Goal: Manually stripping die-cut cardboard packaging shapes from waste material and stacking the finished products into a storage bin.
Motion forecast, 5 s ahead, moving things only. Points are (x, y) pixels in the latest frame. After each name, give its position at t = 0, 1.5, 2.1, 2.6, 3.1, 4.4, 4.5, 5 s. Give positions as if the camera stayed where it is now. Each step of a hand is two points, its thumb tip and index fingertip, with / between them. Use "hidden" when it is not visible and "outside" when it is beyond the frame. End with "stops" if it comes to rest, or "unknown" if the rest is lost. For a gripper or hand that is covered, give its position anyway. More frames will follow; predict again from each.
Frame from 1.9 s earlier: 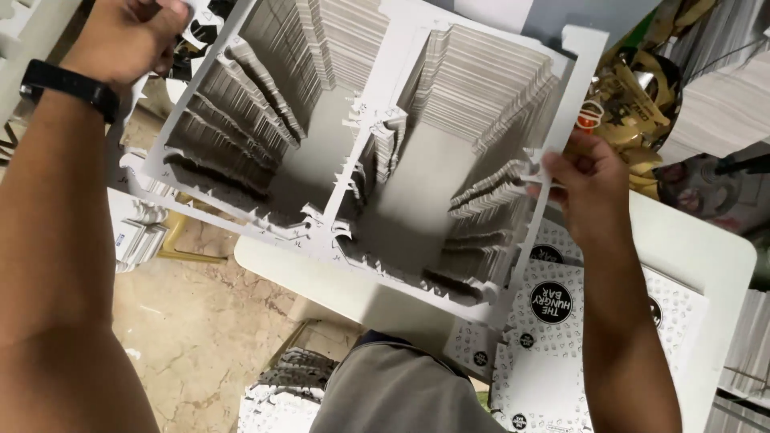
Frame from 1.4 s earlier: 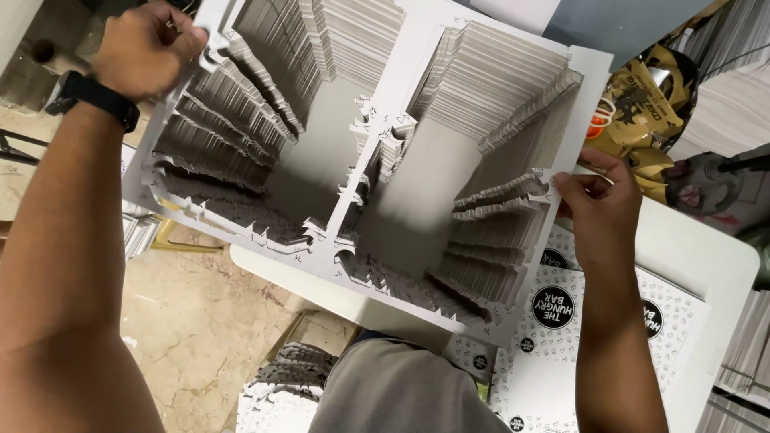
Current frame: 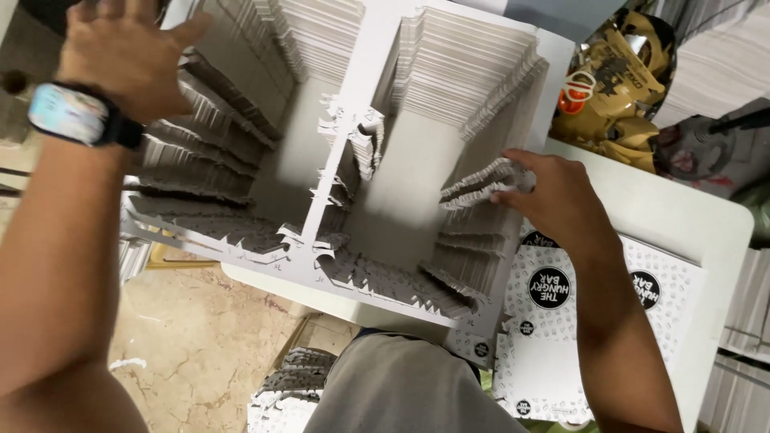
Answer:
white cardboard waste frame: (340, 132) (342, 138) (343, 134) (350, 135) (352, 130) stops
left hand: (202, 114)/(207, 34) (179, 99)/(196, 17) (213, 76)/(214, 29) (209, 59)/(201, 51) (211, 61)/(206, 53) (208, 62)/(213, 38) (210, 71)/(207, 24) (192, 61)/(203, 40)
right hand: (491, 198)/(503, 152) (489, 197)/(502, 150) (489, 197)/(503, 149) (489, 162)/(527, 81) outside outside outside (559, 87)/(560, 72)

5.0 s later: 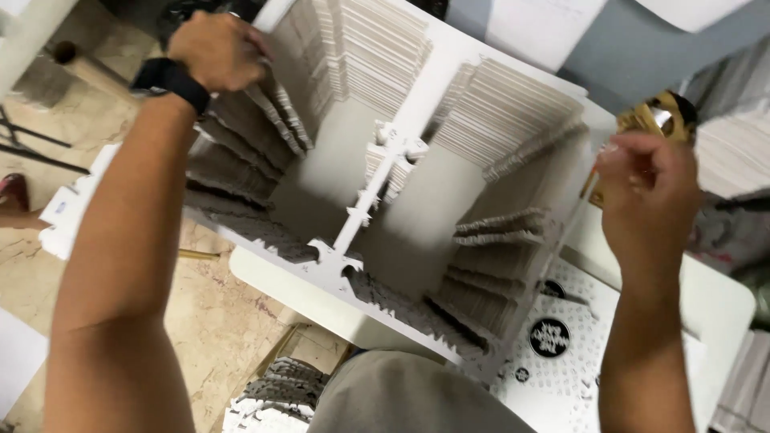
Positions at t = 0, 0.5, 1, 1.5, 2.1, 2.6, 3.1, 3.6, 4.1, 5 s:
white cardboard waste frame: (391, 156) (380, 152) (379, 154) (390, 165) (403, 173) (374, 165) (372, 145) (385, 148) hidden hidden
tall stack of cardboard waste frames: (385, 178) (385, 178) (385, 178) (385, 178) (385, 178) (374, 179) (376, 166) (392, 168) (453, 296) (453, 296)
bunch of die-cut Hungry Bar box blanks: (544, 373) (544, 373) (544, 373) (544, 373) (544, 373) (544, 373) (544, 373) (544, 373) (548, 387) outside
left hand: (255, 69)/(268, 51) (254, 71)/(249, 62) (261, 67)/(260, 57) (297, 84)/(306, 36) (511, 317)/(501, 316) (520, 267)/(499, 292) (570, 188)/(550, 163) (564, 195)/(552, 173) (498, 401)/(490, 384) outside
right hand: (607, 155)/(609, 142) (531, 252)/(560, 212) (521, 244)/(550, 197) (519, 244)/(531, 207) (571, 272)/(618, 236) (575, 422)/(582, 414) outside outside outside outside

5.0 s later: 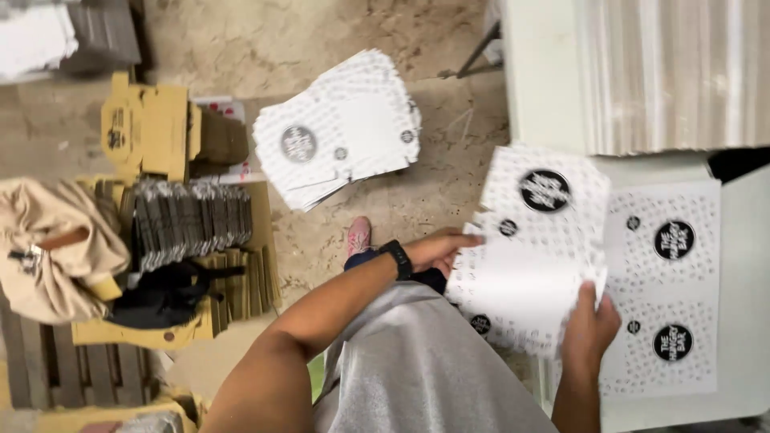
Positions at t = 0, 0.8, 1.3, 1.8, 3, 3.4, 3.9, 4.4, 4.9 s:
bunch of die-cut Hungry Bar box blanks: (532, 250) (331, 153) (348, 147) stops
bunch of printed Hungry Bar sheets: (656, 289) (656, 289) (656, 289) (656, 289) (629, 294) (620, 290) (633, 294) (609, 296) (618, 302)
left hand: (485, 245)/(475, 237) (373, 170)/(384, 183) (413, 206)/(413, 212) (521, 226)/(519, 227) (563, 221)/(562, 196) (552, 206)/(545, 192) (613, 228)/(579, 204) (576, 246)/(547, 236) (512, 259)/(522, 218)

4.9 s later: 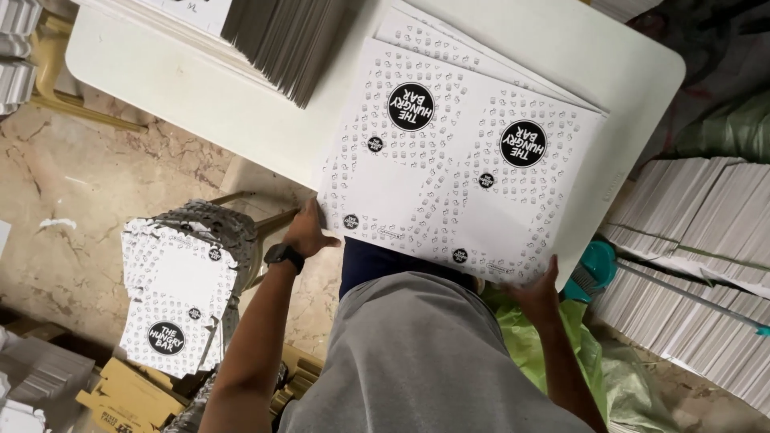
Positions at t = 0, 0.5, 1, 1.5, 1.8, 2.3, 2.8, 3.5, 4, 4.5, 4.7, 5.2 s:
bunch of printed Hungry Bar sheets: (451, 162) (442, 149) (435, 161) (435, 167) (433, 169) (416, 168) (420, 162) (419, 140) (437, 143) (432, 143) (432, 141) (432, 137)
left hand: (342, 238)/(318, 202) (309, 198)/(289, 182) (416, 242)/(404, 244) (419, 243)/(407, 252) (416, 246)/(404, 256) (419, 240)/(411, 247) (418, 247)/(412, 260) (433, 271)/(498, 239) (432, 270)/(492, 236) (446, 255)/(495, 236) (444, 251)/(491, 231) (441, 243)/(490, 229)
right hand: (496, 280)/(549, 252) (473, 290)/(517, 252) (453, 289)/(483, 257) (420, 252)/(441, 192) (426, 247)/(442, 192) (435, 245)/(439, 192) (425, 241)/(445, 194) (459, 286)/(422, 288) (453, 282)/(422, 287) (440, 265)/(420, 279) (435, 268)/(420, 284) (447, 269)/(428, 284)

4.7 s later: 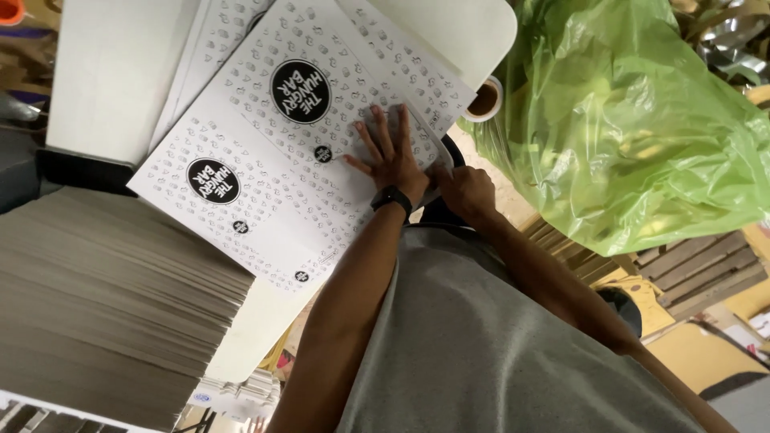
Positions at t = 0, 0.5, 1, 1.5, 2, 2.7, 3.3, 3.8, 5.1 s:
bunch of printed Hungry Bar sheets: (286, 156) (280, 158) (279, 164) (277, 160) (285, 165) (278, 174) (281, 167) (282, 173) (285, 164)
left hand: (415, 164)/(400, 106) (406, 163)/(398, 106) (409, 155)/(399, 106) (426, 175)/(403, 103) (342, 120)/(303, 100) (322, 52)/(251, 54) (376, 90)/(295, 55) (374, 91)/(306, 60) (409, 117)/(325, 65)
right hand: (434, 176)/(451, 186) (434, 176)/(450, 185) (426, 193)/(438, 190) (437, 188)/(449, 182) (339, 33)/(364, 24) (332, 81)/(342, 73) (342, 13)/(354, 64) (348, 41)/(362, 74) (350, 42)/(366, 82)

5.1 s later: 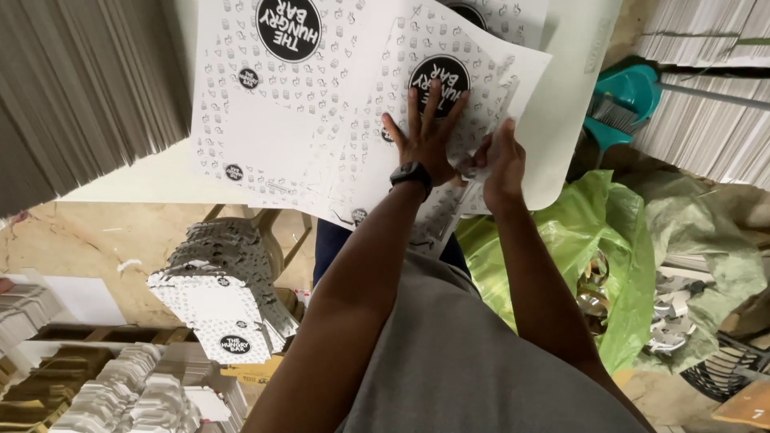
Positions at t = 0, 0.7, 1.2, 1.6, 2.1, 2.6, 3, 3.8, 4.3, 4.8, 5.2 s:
bunch of printed Hungry Bar sheets: (355, 108) (354, 119) (355, 107) (358, 119) (351, 145) (347, 155) (350, 157) (346, 162) (359, 147) (363, 160) (366, 156)
left hand: (459, 184)/(463, 97) (463, 180)/(460, 94) (413, 30)/outside (416, 41)/(411, 3) (388, 71)/(372, 70) (375, 110)/(374, 113) (348, 165)/(343, 173) (387, 103)/(372, 84) (310, 226)/(301, 230) (348, 243)/(317, 229) (325, 227)/(311, 221)
right hand: (508, 120)/(480, 145) (503, 129)/(480, 170) (495, 128)/(492, 133) (516, 122)/(514, 123) (402, 133)/(403, 152) (384, 150)/(395, 162) (379, 150)/(395, 161) (378, 149)/(395, 156) (380, 189)/(392, 206) (367, 216)/(387, 219) (366, 219)/(388, 220)

